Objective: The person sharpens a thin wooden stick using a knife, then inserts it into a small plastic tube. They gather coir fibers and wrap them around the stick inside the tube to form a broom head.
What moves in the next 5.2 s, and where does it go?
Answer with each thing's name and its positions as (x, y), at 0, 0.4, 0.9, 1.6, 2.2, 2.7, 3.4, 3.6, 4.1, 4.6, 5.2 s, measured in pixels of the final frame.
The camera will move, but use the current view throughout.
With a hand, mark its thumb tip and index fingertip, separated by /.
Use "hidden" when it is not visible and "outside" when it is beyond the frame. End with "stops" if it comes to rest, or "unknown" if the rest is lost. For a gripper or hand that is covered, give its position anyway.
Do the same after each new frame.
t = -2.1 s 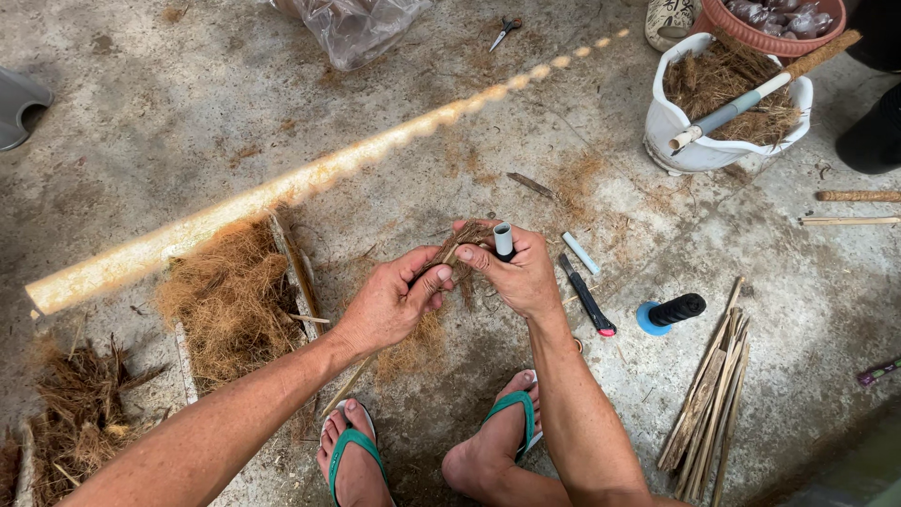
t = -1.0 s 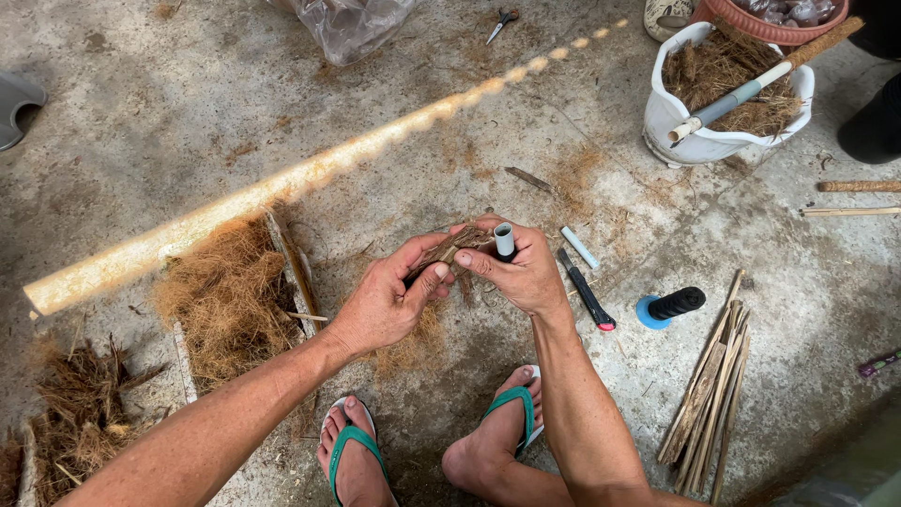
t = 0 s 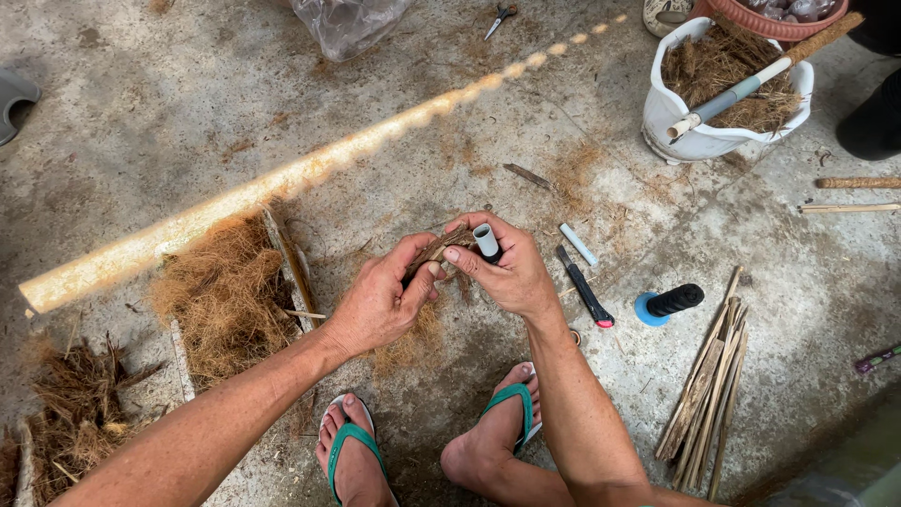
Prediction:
thin wooden stick wrapped with coir fibers: (431, 253) (431, 255) (439, 262) (428, 257) (436, 283) (444, 300) (418, 293) (414, 289) (424, 285) (428, 276) (436, 298)
gray plastic tube with black thread: (487, 242) (491, 243) (506, 248) (485, 265) (509, 257) (503, 264) (473, 271) (464, 272) (474, 263) (487, 273) (493, 294)
left hand: (434, 269)/(438, 243) (435, 271)/(441, 240) (443, 283)/(447, 242) (435, 271)/(440, 244) (432, 296)/(445, 276) (440, 314)/(454, 291) (422, 305)/(434, 287) (419, 299)/(433, 280) (427, 294)/(440, 289) (416, 277)/(430, 277) (426, 307)/(442, 301)
right hand: (450, 255)/(451, 232) (454, 257)/(454, 236) (463, 261)/(459, 244) (451, 262)/(448, 247) (482, 276)/(461, 267) (472, 305)/(467, 288) (438, 298)/(441, 283) (433, 295)/(437, 283) (442, 285)/(435, 276) (444, 304)/(436, 262) (455, 316)/(455, 296)

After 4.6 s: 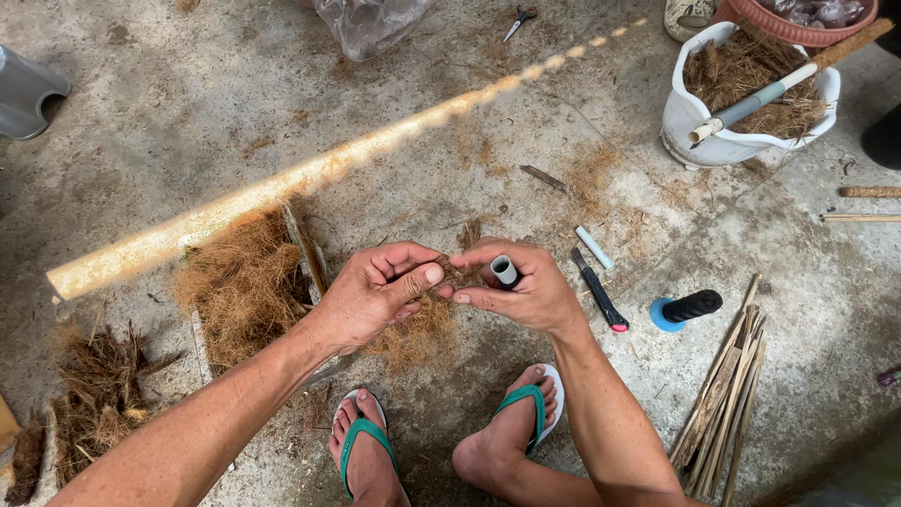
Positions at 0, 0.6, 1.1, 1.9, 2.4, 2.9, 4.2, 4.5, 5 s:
thin wooden stick wrapped with coir fibers: (445, 272) (453, 293) (454, 295) (460, 307) (457, 310) (445, 308) (438, 280) (437, 274) (432, 279)
gray plastic tube with black thread: (504, 270) (509, 291) (525, 295) (548, 308) (538, 328) (518, 330) (496, 277) (489, 287) (482, 284)
left hand: (433, 272)/(446, 273) (443, 302)/(458, 297) (448, 308)/(464, 299) (455, 325)/(473, 312) (455, 327)/(468, 317) (448, 329)/(446, 323) (438, 290)/(436, 301) (430, 277)/(434, 287) (429, 280)/(428, 295)
right hand: (460, 300)/(453, 259) (471, 312)/(472, 292) (480, 307)/(481, 290) (487, 317)/(498, 299) (485, 314)/(487, 302) (465, 313)/(461, 301) (454, 288)/(449, 271) (448, 283)/(450, 265) (442, 296)/(450, 273)

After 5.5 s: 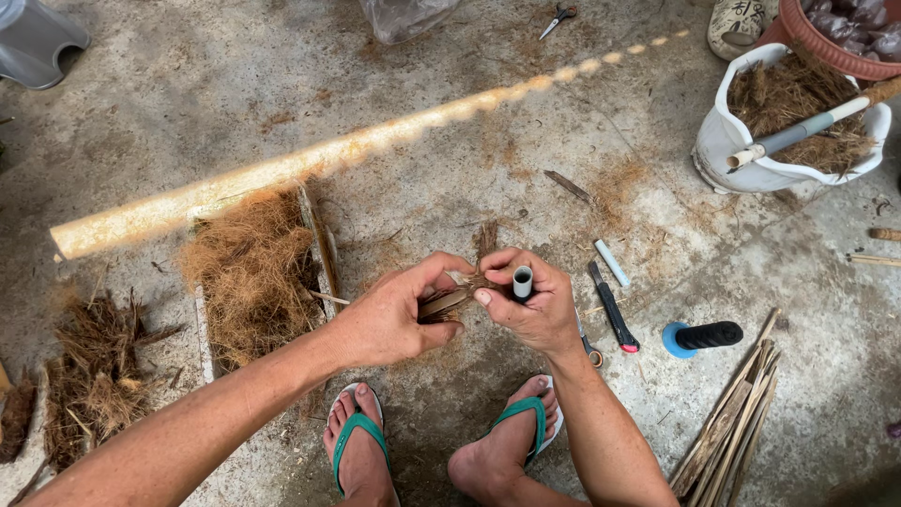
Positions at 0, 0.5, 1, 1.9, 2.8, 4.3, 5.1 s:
thin wooden stick wrapped with coir fibers: (445, 300) (444, 303) (441, 302) (445, 321) (439, 306) (460, 301) (423, 350)
gray plastic tube with black thread: (522, 283) (532, 301) (534, 308) (495, 354) (513, 332) (510, 325) (500, 269)
left hand: (450, 333)/(467, 282) (447, 330)/(444, 305) (455, 329)/(446, 316) (446, 329)/(453, 345) (467, 318)/(490, 276) (457, 315)/(469, 325) (474, 287)/(491, 298)
right hand: (482, 298)/(490, 280) (483, 309)/(501, 298) (484, 313)/(500, 301) (474, 343)/(467, 337) (475, 323)/(477, 312) (479, 319)/(480, 312) (478, 280)/(473, 300)

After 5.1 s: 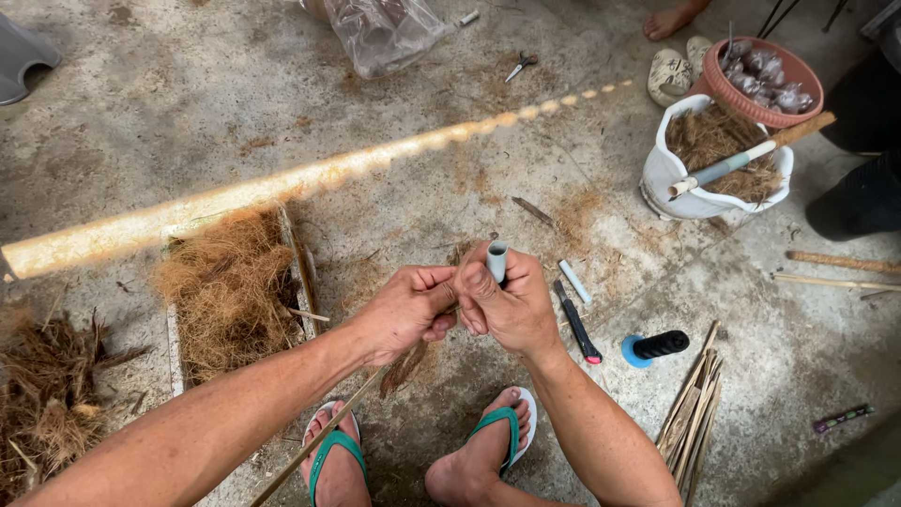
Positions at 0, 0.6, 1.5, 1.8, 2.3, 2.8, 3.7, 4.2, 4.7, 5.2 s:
thin wooden stick wrapped with coir fibers: (422, 342) (398, 335) (436, 352) (419, 292) (386, 271) (397, 313) (399, 262) (408, 314) (453, 280) (424, 235)
gray plastic tube with black thread: (497, 263) (567, 241) (522, 268) (484, 290) (435, 334) (462, 355) (448, 340) (461, 367) (504, 278) (463, 316)
left hand: (466, 284)/(482, 295) (457, 305)/(450, 327) (471, 361)/(457, 360) (439, 290)/(444, 306) (408, 260)/(406, 282) (426, 309)/(411, 320) (418, 264)/(413, 286) (429, 319)/(412, 331) (468, 298)/(474, 304) (444, 241)/(434, 232)
right hand: (479, 272)/(470, 293) (556, 222)/(541, 252) (514, 252)/(511, 276) (480, 276)/(474, 292) (407, 334)/(431, 333) (439, 332)/(461, 343) (424, 321)/(451, 337) (439, 348)/(467, 351) (474, 282)/(485, 300) (440, 312)/(460, 310)

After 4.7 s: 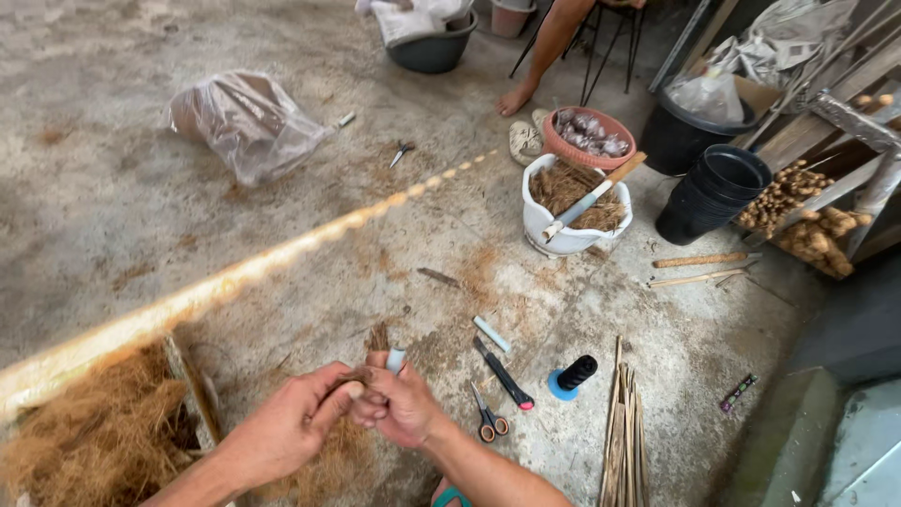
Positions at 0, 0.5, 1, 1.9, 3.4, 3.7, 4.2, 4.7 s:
thin wooden stick wrapped with coir fibers: (345, 380) (307, 342) (297, 394) (349, 392) (354, 389) (347, 377) (301, 357) (312, 423)
gray plastic tube with black thread: (396, 363) (359, 414) (354, 472) (405, 350) (406, 390) (407, 397) (328, 452) (401, 409)
left hand: (361, 395)/(371, 398) (328, 344)/(317, 337) (321, 388)/(327, 386) (340, 370)/(344, 389) (352, 398)/(348, 410) (345, 379)/(336, 390) (312, 359)/(306, 367) (340, 432)/(329, 427)
right hand: (366, 376)/(382, 391) (336, 417)/(356, 410) (337, 440)/(356, 444) (381, 362)/(386, 367) (372, 406)/(380, 396) (377, 407)/(380, 402) (305, 451)/(340, 436) (361, 402)/(385, 404)

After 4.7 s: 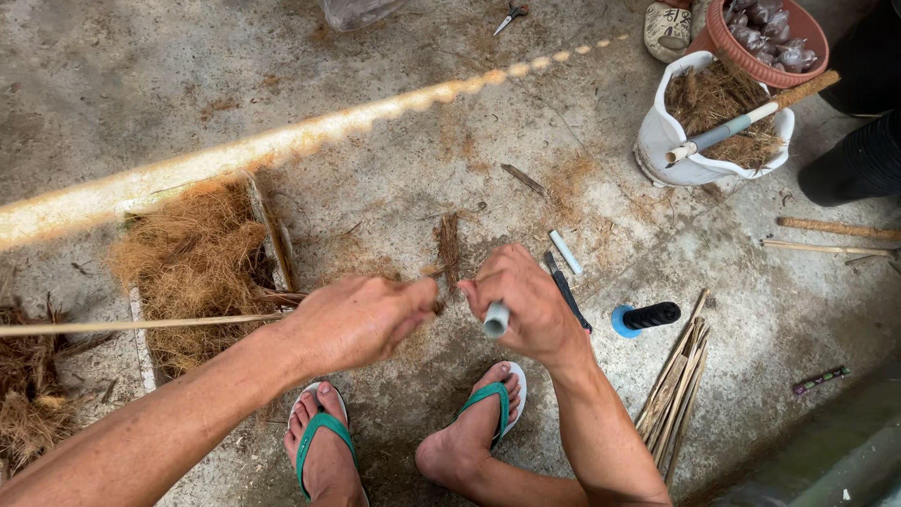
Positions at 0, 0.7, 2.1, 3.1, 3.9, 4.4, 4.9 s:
thin wooden stick wrapped with coir fibers: (401, 306) (382, 236) (386, 250) (411, 267) (375, 269) (422, 318) (384, 221)
gray plastic tube with black thread: (497, 318) (423, 330) (411, 339) (452, 281) (436, 383) (502, 254) (434, 319)
left hand: (427, 322)/(417, 314) (387, 243)/(381, 252) (394, 255)/(387, 262) (410, 280)/(407, 278) (371, 272)/(369, 284) (431, 328)/(426, 334) (390, 233)/(381, 213)
right hand: (456, 299)/(482, 308) (395, 325)/(417, 327) (405, 331)/(426, 329) (437, 285)/(444, 290) (418, 324)/(447, 350) (453, 261)/(485, 274) (405, 315)/(439, 340)

